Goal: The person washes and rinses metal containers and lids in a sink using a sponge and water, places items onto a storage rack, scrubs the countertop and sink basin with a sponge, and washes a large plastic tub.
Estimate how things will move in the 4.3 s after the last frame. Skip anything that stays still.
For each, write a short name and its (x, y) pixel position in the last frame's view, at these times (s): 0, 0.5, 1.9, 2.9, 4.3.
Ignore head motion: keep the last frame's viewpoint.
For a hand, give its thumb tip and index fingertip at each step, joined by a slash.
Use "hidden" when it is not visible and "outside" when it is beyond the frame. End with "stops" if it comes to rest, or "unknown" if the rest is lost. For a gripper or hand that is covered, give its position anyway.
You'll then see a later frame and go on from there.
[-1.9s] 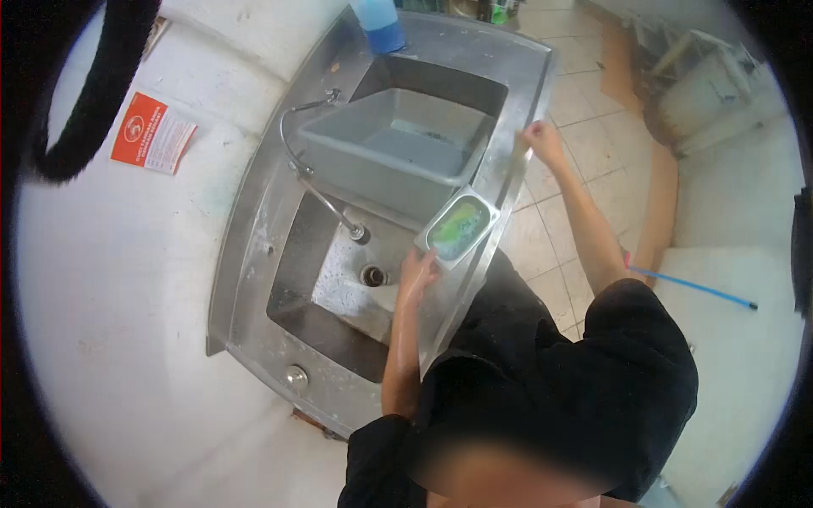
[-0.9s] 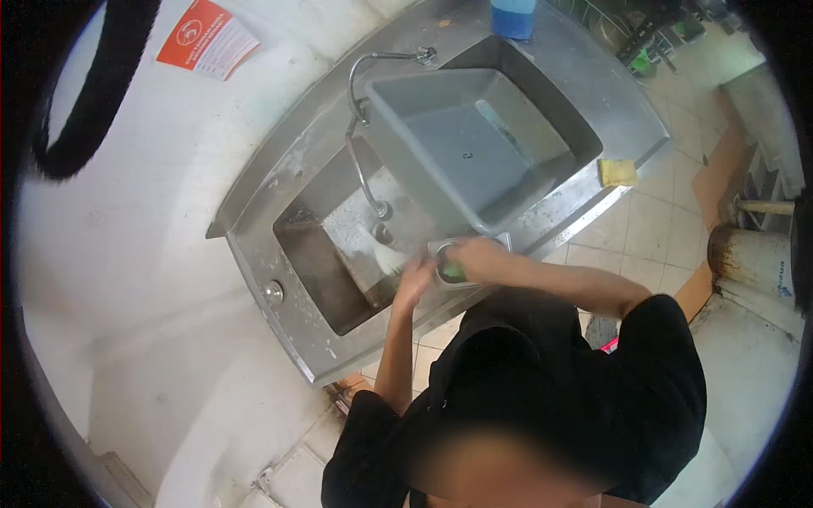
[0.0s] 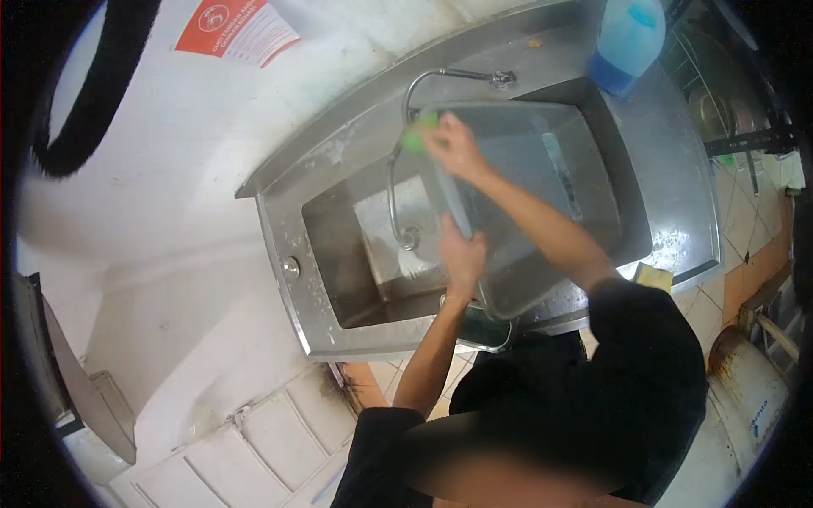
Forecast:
green scouring pad: (419, 131) (451, 108) (561, 103) (538, 306) (588, 231)
large gray plastic tub: (523, 203) (517, 204) (509, 190) (513, 206) (513, 202)
left hand: (478, 233)/(458, 212) (476, 228)/(451, 203) (481, 219)/(457, 201) (472, 210)/(461, 196) (472, 209)/(453, 189)
right hand: (436, 149)/(429, 138) (464, 100)/(466, 100) (552, 107)/(554, 109) (529, 317)/(527, 310) (576, 246)/(582, 244)

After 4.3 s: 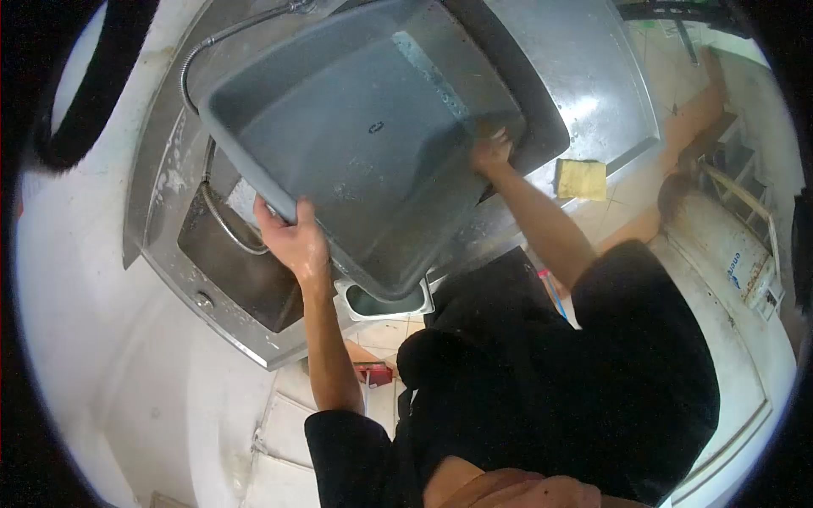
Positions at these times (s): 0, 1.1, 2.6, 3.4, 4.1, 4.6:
green scouring pad: (480, 131) (387, 25) outside (470, 202) (495, 211) (486, 215)
large gray plastic tub: (368, 140) (308, 164) (316, 195) (327, 216) (333, 232) (338, 218)
left hand: (300, 199)/(270, 185) (238, 288)/(197, 260) (239, 324)/(211, 304) (245, 322)/(223, 303) (247, 317)/(229, 301) (249, 317)/(231, 300)
right hand: (470, 154)/(477, 148) (393, 43)/(405, 29) (383, 16)/outside (483, 215)/(472, 195) (496, 227)/(491, 215) (503, 226)/(504, 208)

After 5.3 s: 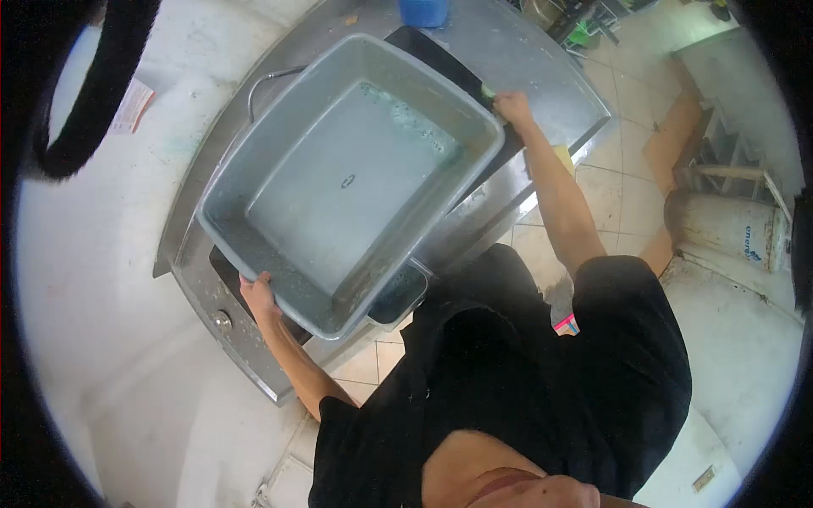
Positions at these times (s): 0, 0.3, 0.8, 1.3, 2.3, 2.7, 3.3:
green scouring pad: (489, 94) (486, 83) (413, 74) (377, 67) (393, 131) (401, 165) hidden
large gray plastic tub: (348, 184) (347, 184) (350, 181) (347, 177) (350, 196) (336, 205) (352, 160)
left hand: (267, 275)/(255, 260) (268, 277)/(255, 261) (267, 266)/(255, 250) (271, 271)/(260, 254) (273, 269)/(260, 253) (266, 224)/(255, 210) (349, 89)/(313, 84)
right hand: (493, 98)/(492, 98) (492, 91)/(486, 86) (433, 90)/(433, 86) (399, 78)/(384, 69) (444, 206)/(453, 201) (398, 186)/(400, 182) (389, 81)/(406, 82)

